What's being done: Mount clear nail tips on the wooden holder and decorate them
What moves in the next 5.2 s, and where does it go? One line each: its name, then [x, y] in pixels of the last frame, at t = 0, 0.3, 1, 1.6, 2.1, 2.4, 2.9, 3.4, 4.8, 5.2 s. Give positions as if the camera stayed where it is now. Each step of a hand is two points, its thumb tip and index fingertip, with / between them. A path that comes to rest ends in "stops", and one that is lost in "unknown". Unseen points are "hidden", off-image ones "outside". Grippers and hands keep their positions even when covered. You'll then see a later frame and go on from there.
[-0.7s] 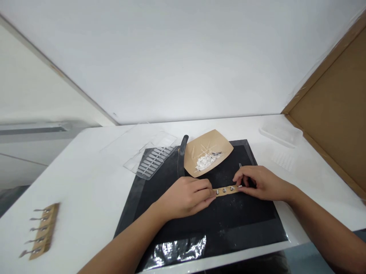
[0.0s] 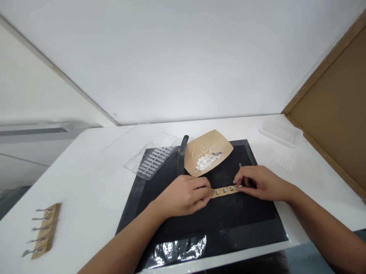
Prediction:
left hand: [210, 194]/[211, 195] [209, 195]/[210, 198] [209, 194]/[209, 197] [210, 195]/[210, 195] [210, 195]/[210, 195] [210, 196]/[210, 196] [210, 195]/[210, 195] [209, 193]/[210, 191] [207, 188]/[207, 190] [212, 194]/[214, 187]

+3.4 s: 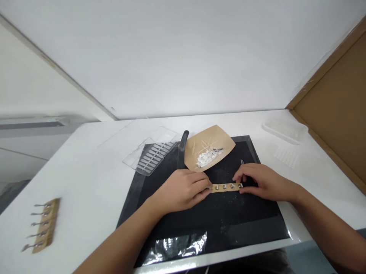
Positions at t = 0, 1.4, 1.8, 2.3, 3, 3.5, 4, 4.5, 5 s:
right hand: [241, 192]/[235, 183] [241, 191]/[234, 182] [241, 190]/[234, 183] [241, 192]/[236, 186] [235, 191]/[231, 190] [233, 192]/[228, 185] [234, 190]/[224, 179] [233, 188]/[224, 180] [226, 194]/[219, 185]

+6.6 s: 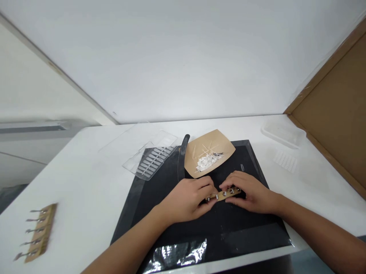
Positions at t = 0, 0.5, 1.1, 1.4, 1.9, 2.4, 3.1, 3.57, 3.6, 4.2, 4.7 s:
left hand: [215, 200]/[216, 197] [215, 198]/[217, 198] [215, 199]/[216, 199] [215, 198]/[216, 198] [214, 199]/[216, 197] [210, 200]/[213, 198] [202, 190]/[207, 190] [203, 185]/[206, 188] [203, 184]/[206, 188] [202, 183]/[205, 186] [186, 162]/[186, 165]
right hand: [227, 202]/[222, 190] [227, 200]/[222, 190] [228, 198]/[224, 190] [227, 196]/[224, 191] [229, 198]/[222, 189] [230, 198]/[221, 183] [247, 167]/[241, 165] [244, 170]/[240, 168] [243, 170]/[241, 168] [243, 166]/[244, 169] [239, 172]/[244, 174]

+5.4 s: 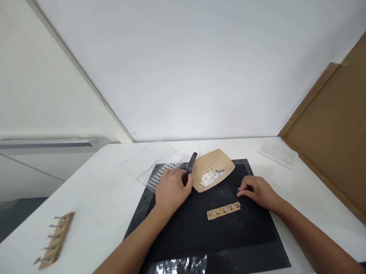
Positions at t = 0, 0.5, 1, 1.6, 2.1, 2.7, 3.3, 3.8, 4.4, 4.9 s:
black nail file: [189, 170] [190, 171] [197, 166] [198, 172] [199, 172] [197, 174] [198, 173] [198, 171] [197, 173] [197, 170]
clear nail tip: [238, 192] [239, 187] [236, 178] [208, 168] [210, 165] [207, 170] [207, 167] [206, 166] stops
left hand: [189, 175]/[187, 178] [191, 175]/[190, 174] [193, 176]/[196, 172] [196, 180]/[198, 175] [197, 180]/[197, 176] stops
right hand: [236, 192]/[242, 194] [241, 187]/[245, 190] [237, 178]/[243, 183] [209, 166]/[213, 172] [212, 166]/[212, 168] [210, 169]/[212, 176] [209, 168]/[211, 174] stops

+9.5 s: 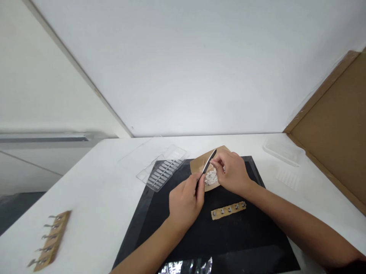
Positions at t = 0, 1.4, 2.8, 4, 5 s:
black nail file: [205, 167] [192, 166] stops
clear nail tip: [210, 161] [227, 185] [225, 197] [208, 193] [207, 192]
left hand: [202, 178]/[203, 176] [202, 183]/[203, 187] [222, 197]/[227, 202] [205, 189]/[211, 197] [206, 190]/[211, 197]
right hand: [213, 162]/[217, 169] [230, 186]/[234, 192] [223, 201]/[228, 196] [209, 225]/[218, 210] [209, 234]/[213, 211]

